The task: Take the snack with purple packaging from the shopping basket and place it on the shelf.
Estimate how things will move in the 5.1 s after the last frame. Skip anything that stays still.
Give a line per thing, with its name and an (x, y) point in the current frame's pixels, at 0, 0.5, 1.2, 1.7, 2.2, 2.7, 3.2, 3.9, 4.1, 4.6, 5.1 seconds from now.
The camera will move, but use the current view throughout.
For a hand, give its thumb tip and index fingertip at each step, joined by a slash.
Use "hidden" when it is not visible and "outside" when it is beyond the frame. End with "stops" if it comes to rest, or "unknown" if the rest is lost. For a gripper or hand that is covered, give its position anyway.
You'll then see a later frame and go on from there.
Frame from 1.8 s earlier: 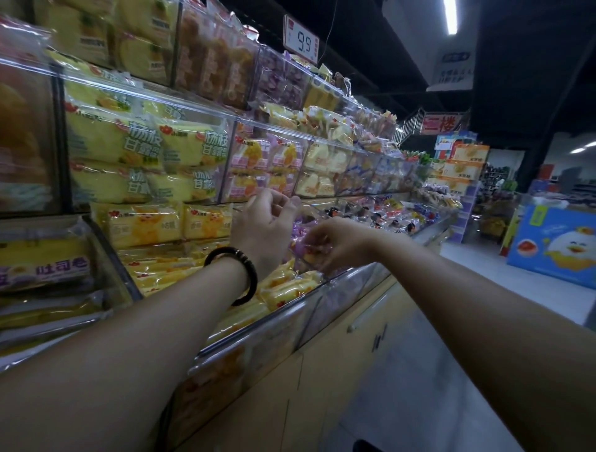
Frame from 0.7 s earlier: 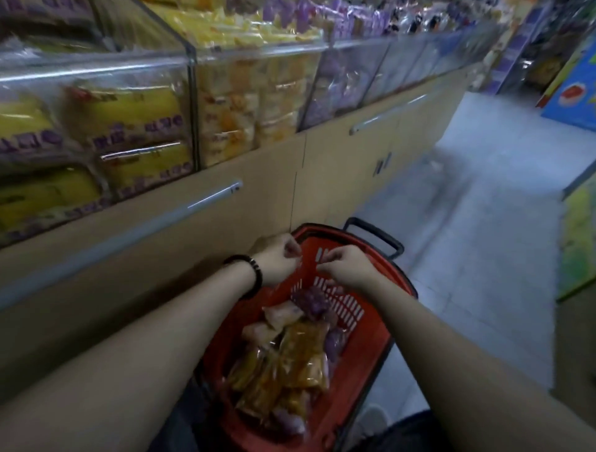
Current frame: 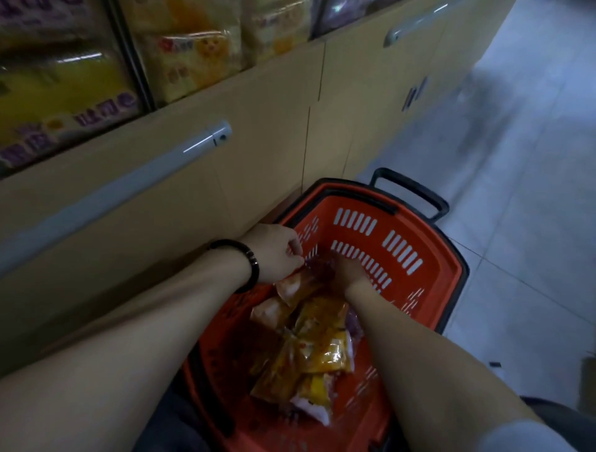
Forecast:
purple snack packet: (322, 268) (346, 248) (347, 220) (380, 158) hidden outside outside outside outside outside outside
left hand: (304, 255)/(302, 253) (319, 245)/(310, 249) (348, 208)/(341, 225) (379, 196)/(365, 173) unknown
right hand: (319, 273)/(327, 254) (359, 250)/(358, 239) (388, 204)/(403, 185) (417, 175)/(433, 132) unknown

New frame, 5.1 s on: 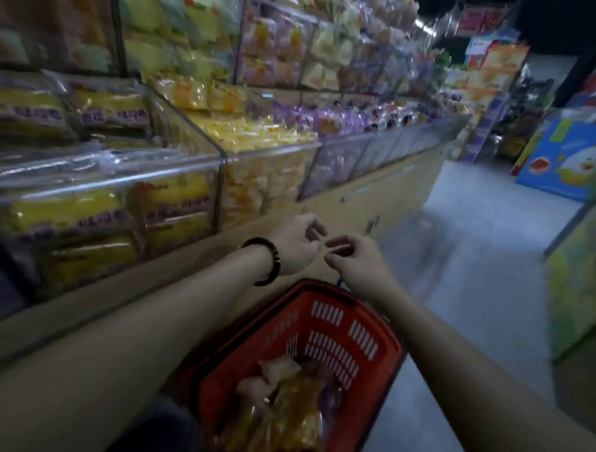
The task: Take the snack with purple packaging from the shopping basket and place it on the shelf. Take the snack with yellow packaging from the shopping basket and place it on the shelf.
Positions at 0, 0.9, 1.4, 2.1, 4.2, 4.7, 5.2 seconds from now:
yellow snack packet: hidden (291, 391) (291, 391) (297, 343) hidden outside (177, 67)
yellow snack packet: (296, 434) (296, 434) (296, 434) (309, 377) outside (253, 38) (237, 84)
left hand: (321, 237)/(327, 235) (275, 356)/(274, 355) (278, 354)/(274, 353) (278, 354)/(268, 341) unknown
right hand: (325, 254)/(326, 246) (278, 412)/(314, 388) (282, 397)/(303, 376) (301, 357)/(305, 335) outside (269, 36)/(262, 24) (254, 78)/(244, 68)

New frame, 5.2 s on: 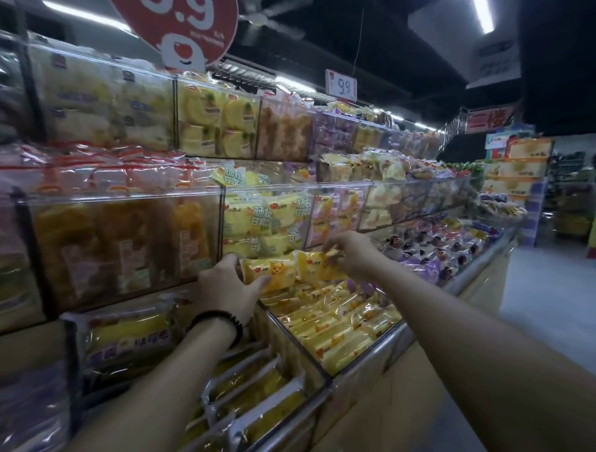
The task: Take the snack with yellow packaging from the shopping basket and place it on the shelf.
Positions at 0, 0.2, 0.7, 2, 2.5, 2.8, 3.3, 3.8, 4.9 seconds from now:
yellow snack packet: (270, 272) (269, 274) (266, 270) hidden (277, 292) stops
left hand: (270, 271)/(243, 275) (272, 271)/(249, 267) (265, 271)/(248, 264) (302, 288)/(293, 277) outside outside outside outside outside
right hand: (333, 260)/(322, 252) (317, 265)/(306, 259) (298, 256)/(287, 234) (384, 351)/(379, 347) outside outside outside outside outside

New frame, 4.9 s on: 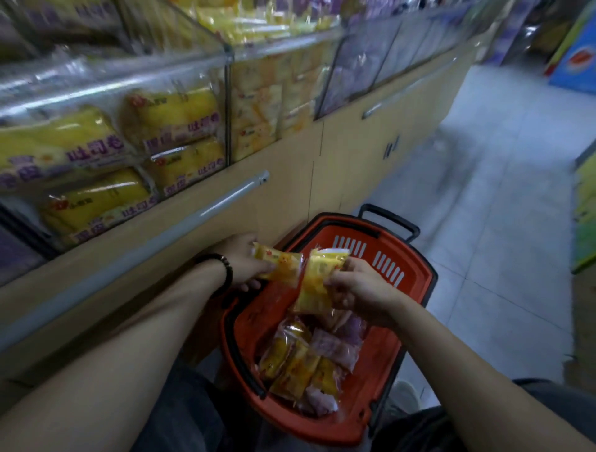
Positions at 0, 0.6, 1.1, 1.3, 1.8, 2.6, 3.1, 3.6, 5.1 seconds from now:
yellow snack packet: (277, 265) (278, 186) outside outside outside outside outside outside outside
yellow snack packet: (319, 281) (339, 162) outside outside outside outside stops
left hand: (275, 265)/(265, 244) (274, 162)/(277, 170) outside outside outside outside outside outside (298, 304)/(300, 302)
right hand: (323, 279)/(322, 276) (346, 192)/(344, 158) outside outside outside outside outside outside (302, 323)/(306, 304)

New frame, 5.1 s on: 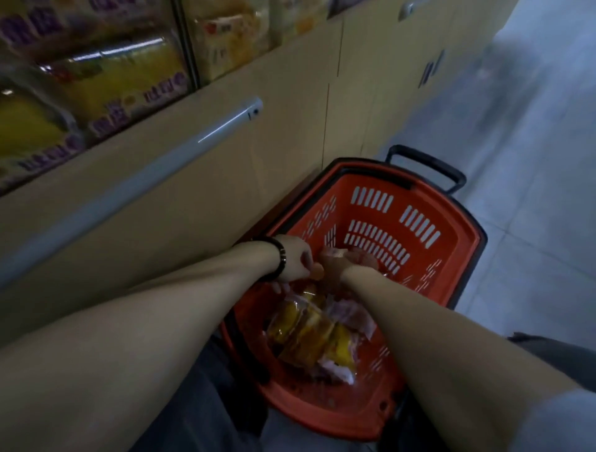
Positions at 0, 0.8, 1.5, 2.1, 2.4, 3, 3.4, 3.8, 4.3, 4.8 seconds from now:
yellow snack packet: hidden (302, 273) (298, 260) (267, 205) (273, 150) hidden outside outside outside outside
yellow snack packet: (308, 338) (308, 338) (317, 310) (341, 215) (390, 160) hidden outside outside outside outside
left hand: (308, 271)/(310, 269) (302, 266)/(291, 259) (289, 253)/(291, 245) (264, 204)/(283, 185) (236, 137)/(248, 133) unknown
right hand: (314, 289)/(319, 267) (329, 245)/(324, 250) (326, 295)/(329, 288) (364, 196)/(353, 203) (437, 126)/(408, 128) unknown

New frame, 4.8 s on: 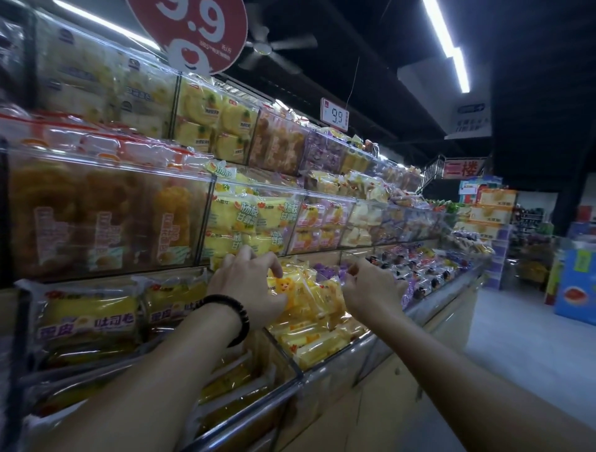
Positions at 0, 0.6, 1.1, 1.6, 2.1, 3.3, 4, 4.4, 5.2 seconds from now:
yellow toast roll packet with white edges: outside outside outside outside hidden outside outside outside (103, 328)
yellow toast roll packet with white edges: hidden hidden hidden hidden hidden outside outside outside (182, 305)
left hand: (286, 292)/(282, 275) (393, 436)/(396, 425) outside outside outside outside outside outside (52, 321)/(72, 317)
right hand: (350, 275)/(349, 276) (399, 438)/(398, 440) outside outside outside outside outside outside (199, 261)/(230, 278)

